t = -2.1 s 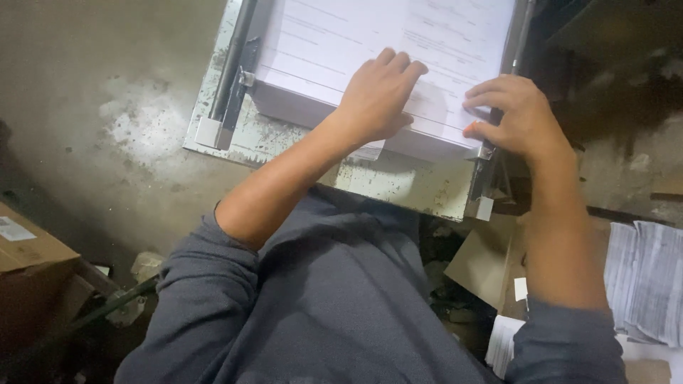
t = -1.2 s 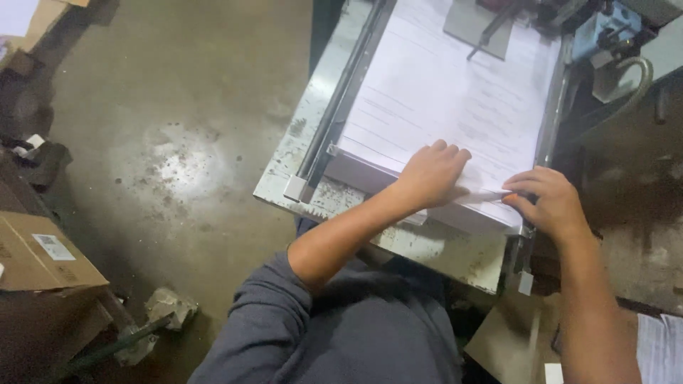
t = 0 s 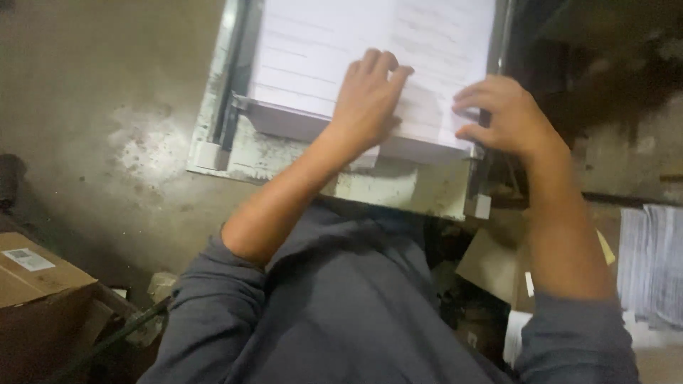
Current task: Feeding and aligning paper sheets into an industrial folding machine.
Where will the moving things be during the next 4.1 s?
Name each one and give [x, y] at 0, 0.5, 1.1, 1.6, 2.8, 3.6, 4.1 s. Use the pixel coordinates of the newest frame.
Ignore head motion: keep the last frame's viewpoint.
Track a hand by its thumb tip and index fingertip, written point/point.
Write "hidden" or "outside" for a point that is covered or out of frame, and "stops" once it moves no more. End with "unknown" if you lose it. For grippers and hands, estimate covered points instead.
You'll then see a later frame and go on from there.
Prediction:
white printed paper sheets: [371, 59] [374, 70] [372, 74] [368, 76] [368, 81] [371, 78] [368, 73]
left hand: [393, 113]/[406, 69] [406, 119]/[409, 79] [402, 126]/[408, 79] [396, 122]/[405, 79] [400, 129]/[405, 81] [394, 123]/[406, 74] [387, 112]/[400, 79]
right hand: [456, 134]/[453, 111] [453, 111]/[458, 110] [451, 116]/[458, 108] [453, 123]/[454, 108] [459, 122]/[460, 102] [460, 131]/[461, 116] [455, 113]/[455, 111]

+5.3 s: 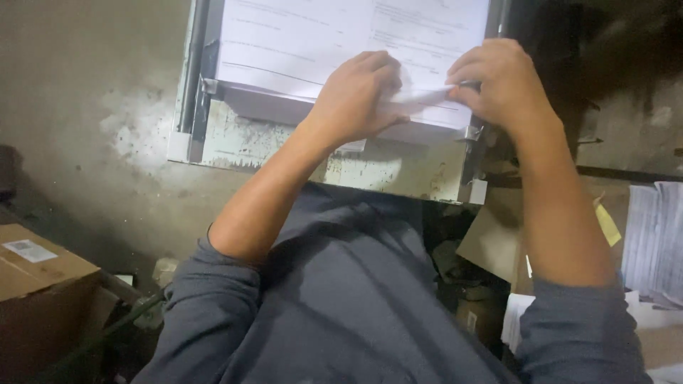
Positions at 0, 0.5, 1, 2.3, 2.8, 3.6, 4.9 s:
left hand: [406, 118]/[391, 94] [396, 109]/[399, 64] [394, 108]/[402, 62] [402, 105]/[391, 66] [364, 86]/[394, 56] [374, 95]/[392, 57] [374, 92]/[392, 49]
right hand: [446, 93]/[450, 86] [456, 110]/[454, 89] [447, 89]/[452, 86] [447, 96]/[449, 87] [453, 116]/[450, 93] [450, 104]/[448, 91] [450, 104]/[453, 98]

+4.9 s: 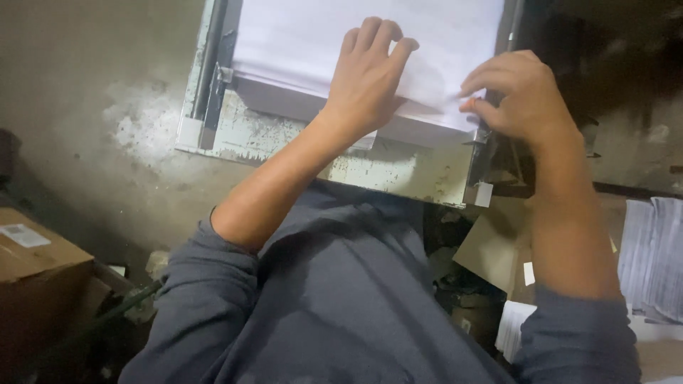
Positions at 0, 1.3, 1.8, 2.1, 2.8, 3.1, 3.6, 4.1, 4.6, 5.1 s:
white printed paper sheets: [365, 48] [362, 47] [365, 44] [367, 41] [365, 50] [364, 50] [367, 36] outside outside [372, 16]
left hand: [388, 87]/[409, 44] [391, 91]/[396, 51] [412, 108]/[395, 64] [391, 93]/[399, 45] [397, 90]/[401, 53] [373, 82]/[396, 49] [386, 86]/[411, 58] [391, 97]/[413, 78] [399, 90]/[411, 54] [419, 105]/[399, 70]
right hand: [461, 103]/[465, 97] [452, 115]/[455, 118] [454, 84]/[454, 80] [468, 80]/[470, 71] [463, 84]/[465, 71] [455, 101]/[457, 85] [464, 95]/[462, 70] [458, 94]/[459, 67] [455, 91]/[455, 59] [460, 99]/[462, 88]

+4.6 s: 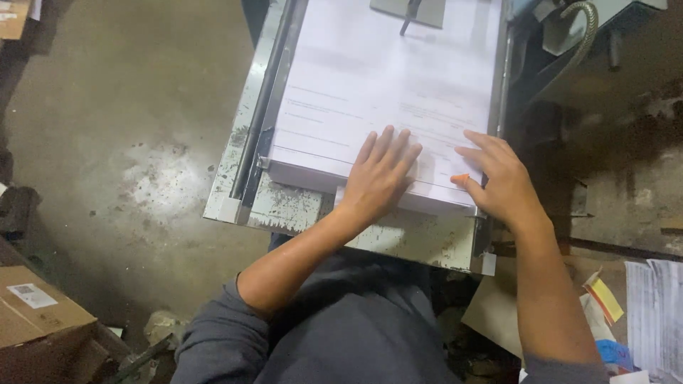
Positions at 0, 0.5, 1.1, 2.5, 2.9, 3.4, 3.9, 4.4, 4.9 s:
white printed paper sheets: [390, 94] [386, 117] [393, 126] [386, 131] [386, 138] stops
left hand: [410, 175]/[420, 149] [428, 188]/[409, 159] [411, 180]/[422, 140] [403, 178]/[411, 159] [385, 171]/[409, 156] [392, 171]/[397, 176] [381, 167]/[408, 154] [422, 186]/[404, 163] [424, 191]/[406, 167]
right hand: [458, 176]/[455, 152] [461, 180]/[463, 172] [478, 172]/[479, 168] [468, 167]/[468, 167] [467, 191]/[467, 179] [469, 188]/[468, 173] [469, 167]/[471, 161] [458, 175]/[461, 173] [470, 176]/[469, 181]

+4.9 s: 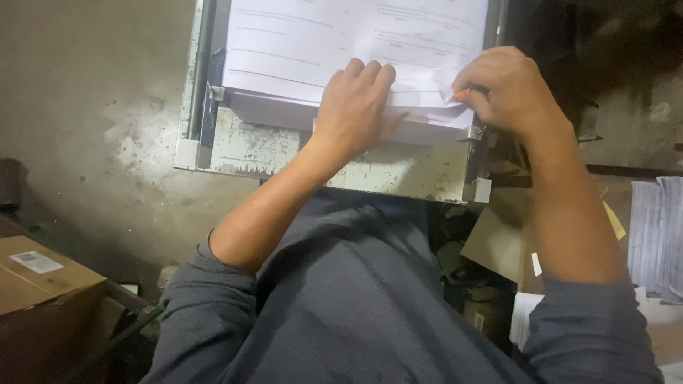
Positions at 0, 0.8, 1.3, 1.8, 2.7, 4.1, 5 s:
left hand: [407, 114]/[384, 86] [388, 96]/[379, 71] [383, 93]/[378, 63] [387, 91]/[377, 70] [415, 120]/[381, 86] [382, 103]/[386, 91] [387, 109]/[391, 89]
right hand: [461, 91]/[459, 97] [454, 109]/[455, 92] [456, 83]/[456, 81] [448, 90]/[450, 91] [448, 92]/[450, 91] [454, 117]/[455, 104] [453, 140]/[509, 85]

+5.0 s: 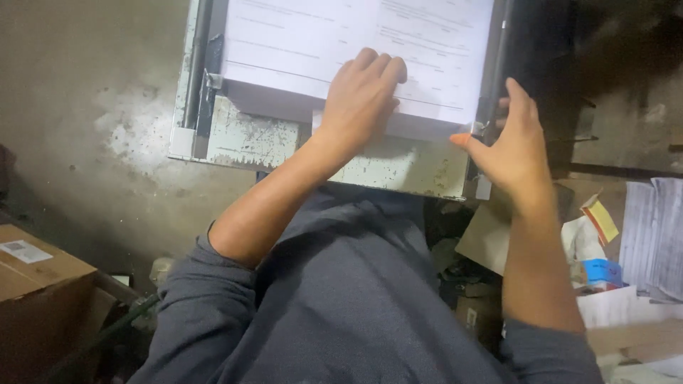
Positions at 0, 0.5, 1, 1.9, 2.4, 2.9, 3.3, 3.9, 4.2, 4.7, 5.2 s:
white printed paper sheets: [354, 49] [353, 53] [355, 50] [363, 49] [364, 50] [364, 48] [366, 37] [366, 40] [360, 41] [352, 53] [350, 55]
left hand: [388, 102]/[393, 81] [370, 93]/[384, 90] [386, 95]/[389, 86] [383, 83]/[396, 73] [386, 93]/[390, 78] [370, 78]/[396, 60] [425, 82]/[395, 63] [397, 66]/[407, 45] [417, 101]/[403, 62] [387, 84]/[403, 63] [373, 74]/[402, 56]
right hand: [454, 136]/[513, 81] [449, 141]/[500, 89] [456, 116]/[459, 102] [466, 85]/[462, 74] [457, 93]/[455, 83] [459, 88]/[465, 78] [453, 68]/[455, 67] [453, 94]/[452, 72] [461, 62]/[463, 67] [457, 103]/[455, 90] [456, 87]/[461, 80]

